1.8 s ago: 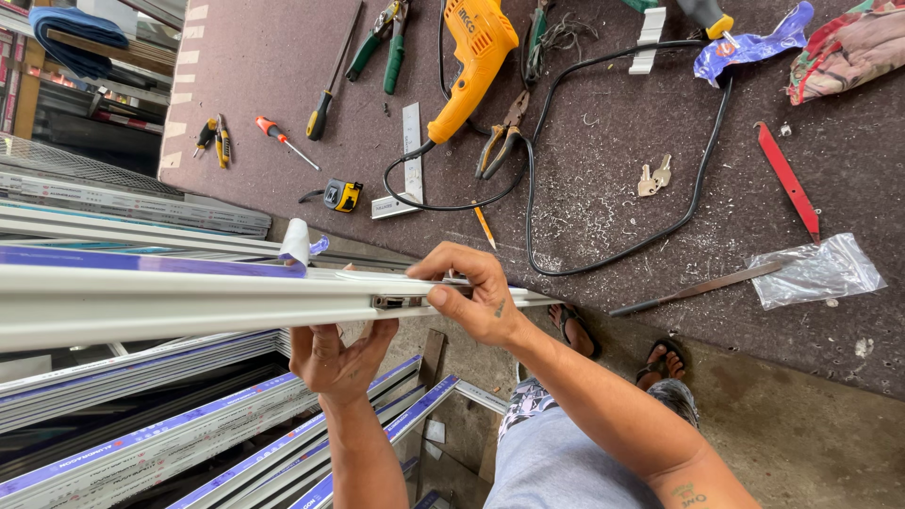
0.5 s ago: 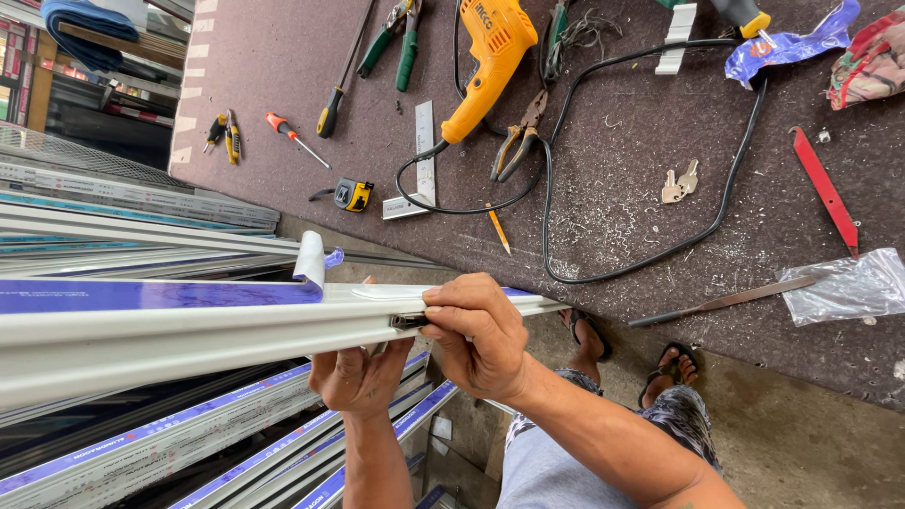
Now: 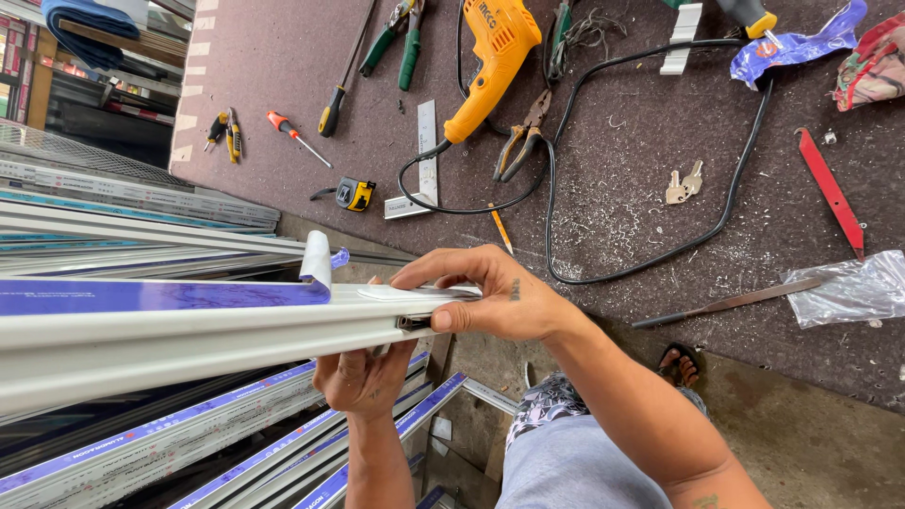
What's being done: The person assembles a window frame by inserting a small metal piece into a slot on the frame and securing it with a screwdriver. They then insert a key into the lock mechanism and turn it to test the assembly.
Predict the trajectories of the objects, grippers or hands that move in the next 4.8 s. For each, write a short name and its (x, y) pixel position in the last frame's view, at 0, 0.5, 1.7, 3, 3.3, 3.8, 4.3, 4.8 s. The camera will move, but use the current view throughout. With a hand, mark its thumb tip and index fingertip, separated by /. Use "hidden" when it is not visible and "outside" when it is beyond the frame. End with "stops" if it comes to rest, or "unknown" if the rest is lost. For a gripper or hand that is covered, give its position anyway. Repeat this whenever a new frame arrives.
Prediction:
white aluminum window frame: (297, 321) (297, 323) (304, 297) (300, 286) (326, 278) (376, 225) (360, 238) (390, 222)
small metal latch piece: (414, 322) (411, 321) (414, 312) (404, 315) (380, 346) (279, 414) (279, 432) (279, 432)
flat red hook tool: (831, 191) (831, 191) (831, 191) (831, 191) (831, 191) (831, 191) (831, 191) (851, 137)
left hand: (417, 320)/(351, 341) (413, 317)/(356, 321) (405, 321)/(310, 327) (399, 307)/(287, 336) (414, 317)/(354, 293) (396, 335)/(369, 311) (356, 365)/(297, 313) (414, 336)/(281, 357)
right hand: (436, 329)/(402, 288) (428, 327)/(412, 297) (438, 314)/(431, 283) (430, 312)/(426, 284) (425, 334)/(430, 309) (338, 383)/(323, 368) (421, 340)/(414, 330) (858, 165)/(901, 151)

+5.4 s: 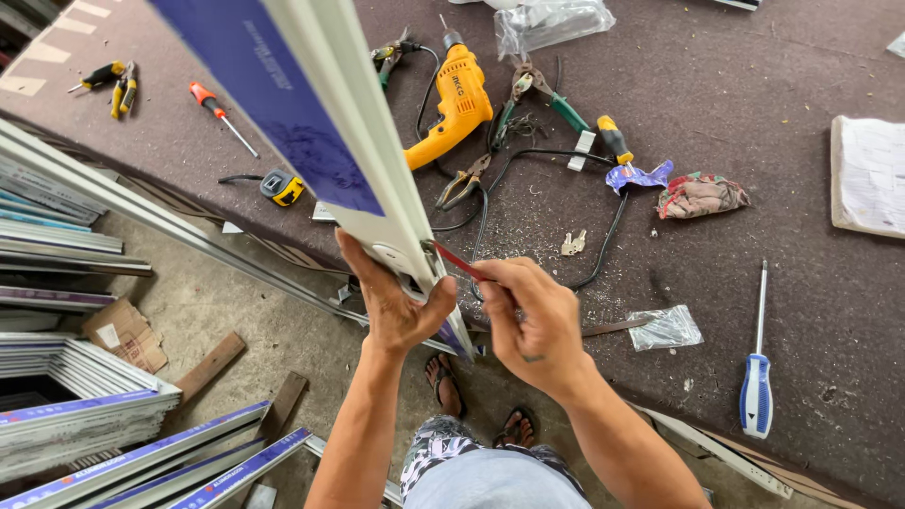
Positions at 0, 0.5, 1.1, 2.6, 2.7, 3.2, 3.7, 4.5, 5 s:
small metal latch piece: (431, 254) (431, 254) (431, 254) hidden (694, 280) (692, 282) (650, 275) stops
flat red hook tool: (464, 266) (456, 258) (468, 252) (711, 258) (714, 254) (710, 267) (632, 261) stops
pair of silver keys: (573, 243) (573, 243) (573, 243) (573, 243) (573, 243) (573, 243) (548, 243) (544, 275) (458, 238)
left hand: (451, 284)/(335, 241) (444, 264)/(330, 229) (458, 263)/(350, 228) (419, 399)/(407, 421) (390, 411)/(382, 417) (429, 389)/(427, 366) (516, 406)/(525, 390) (530, 277)/(531, 267) (333, 210)/(120, 208)
right hand: (487, 282)/(482, 270) (474, 273)/(470, 261) (514, 273)/(499, 254) (705, 272)/(720, 264) (702, 275)/(720, 262) (682, 293)/(707, 281) (544, 254)/(541, 242) (565, 278)/(555, 272) (471, 234)/(467, 231)

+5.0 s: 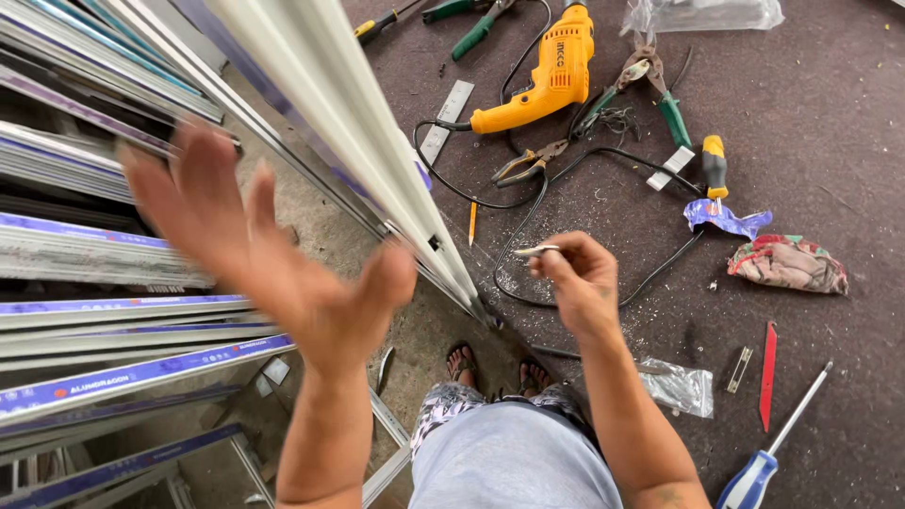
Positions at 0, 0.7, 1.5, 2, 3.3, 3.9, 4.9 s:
white aluminum window frame: (375, 170) (322, 262) (327, 253) (298, 294) (305, 252) (224, 252) (241, 248)
pair of silver keys: (534, 252) (427, 254) (404, 263) (401, 270) (419, 261) (390, 285) (385, 285)
left hand: (390, 235)/(188, 197) (255, 244)/(17, 172) (250, 238)/(34, 180) (203, 303)/(37, 253) (289, 235)/(143, 175) (287, 253)/(105, 186) (304, 246)/(137, 169)
right hand: (549, 253)/(545, 249) (428, 264)/(425, 254) (405, 268)/(399, 265) (402, 281)/(393, 270) (396, 251)/(406, 265) (404, 308)/(379, 276) (396, 282)/(396, 275)

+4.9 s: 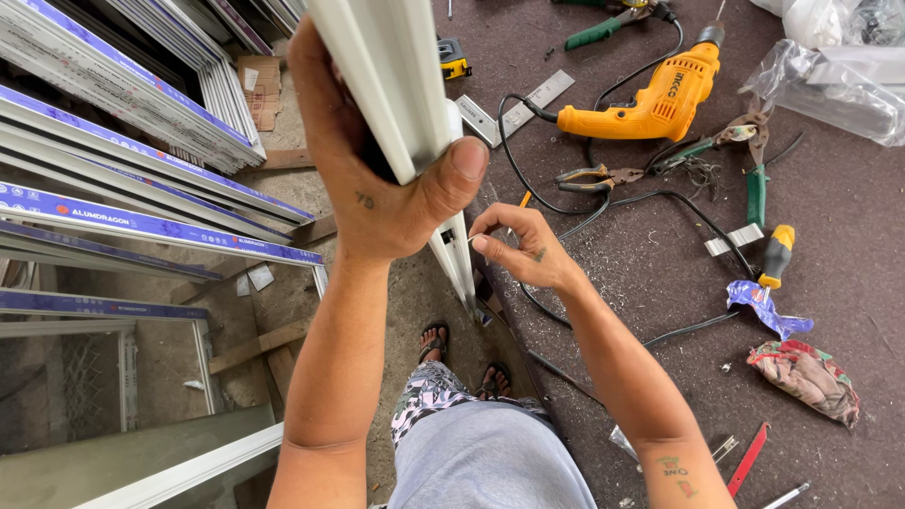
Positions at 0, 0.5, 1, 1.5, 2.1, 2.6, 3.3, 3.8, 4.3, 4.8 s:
white aluminum window frame: (417, 141) (440, 141) (438, 147) (427, 145) (438, 143) (423, 145) (425, 153) (432, 154) (454, 157) (459, 164)
pair of silver keys: (472, 240) hidden hidden hidden hidden hidden (495, 251) hidden hidden hidden
left hand: (477, 165)/(354, 21) (504, 164)/(381, 25) (505, 166)/(381, 29) (496, 160)/(370, 24) (503, 166)/(384, 25) (487, 165)/(370, 27) (490, 175)/(381, 34) (491, 183)/(395, 49) (510, 188)/(417, 52) (528, 197)/(424, 58)
right hand: (473, 242)/(473, 236) (474, 232)/(467, 235) (478, 231)/(472, 246) (479, 252)/(476, 247) (467, 221)/(481, 247) (478, 255)/(479, 243) (484, 239)/(483, 251) (484, 254)/(481, 259) (488, 262)/(479, 250) (513, 264)/(492, 248)

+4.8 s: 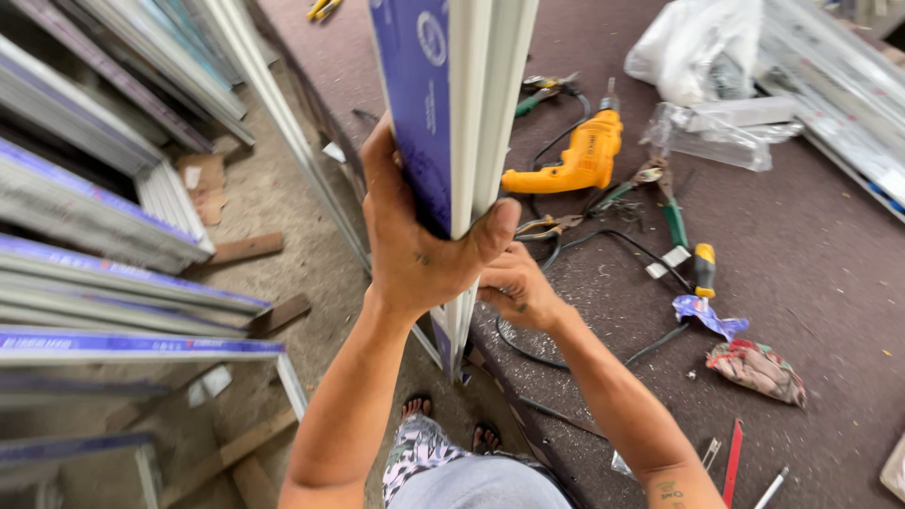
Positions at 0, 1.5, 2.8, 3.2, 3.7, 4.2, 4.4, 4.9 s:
white aluminum window frame: (455, 198) (472, 145) (485, 239) (496, 227) (517, 234) (517, 246) stops
pair of silver keys: hidden hidden (481, 287) (486, 282) (494, 284) (501, 286) (497, 288) (503, 283)
left hand: (516, 219)/(418, 117) (497, 201)/(382, 57) (572, 219)/(474, 123) (618, 189)/(461, 51) (609, 214)/(515, 114) (586, 231)/(502, 156) (578, 229)/(497, 154) (594, 225)/(503, 148)
right hand: (482, 297)/(463, 284) (495, 286)/(497, 275) (491, 293)/(489, 291) (494, 281)/(487, 279) (499, 291)/(499, 289) (512, 287)/(507, 282) (512, 297)/(506, 290) (500, 281)/(513, 283)

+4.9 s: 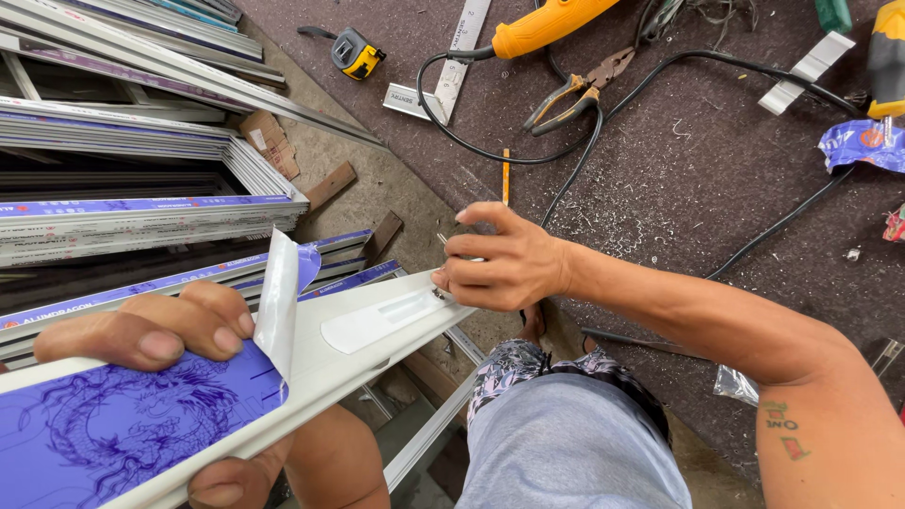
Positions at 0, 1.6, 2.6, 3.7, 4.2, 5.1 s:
white aluminum window frame: (304, 368) hidden (314, 258) stops
pair of silver keys: (443, 287) (799, 391) (818, 446) hidden hidden hidden
small clear plastic bag: (737, 385) (737, 385) (752, 433) (629, 489) (682, 495) outside
right hand: (439, 286)/(455, 282) (813, 386)/(811, 372) (812, 455)/(817, 452) (649, 444)/(666, 471) (667, 464)/(678, 476) outside/(714, 483)

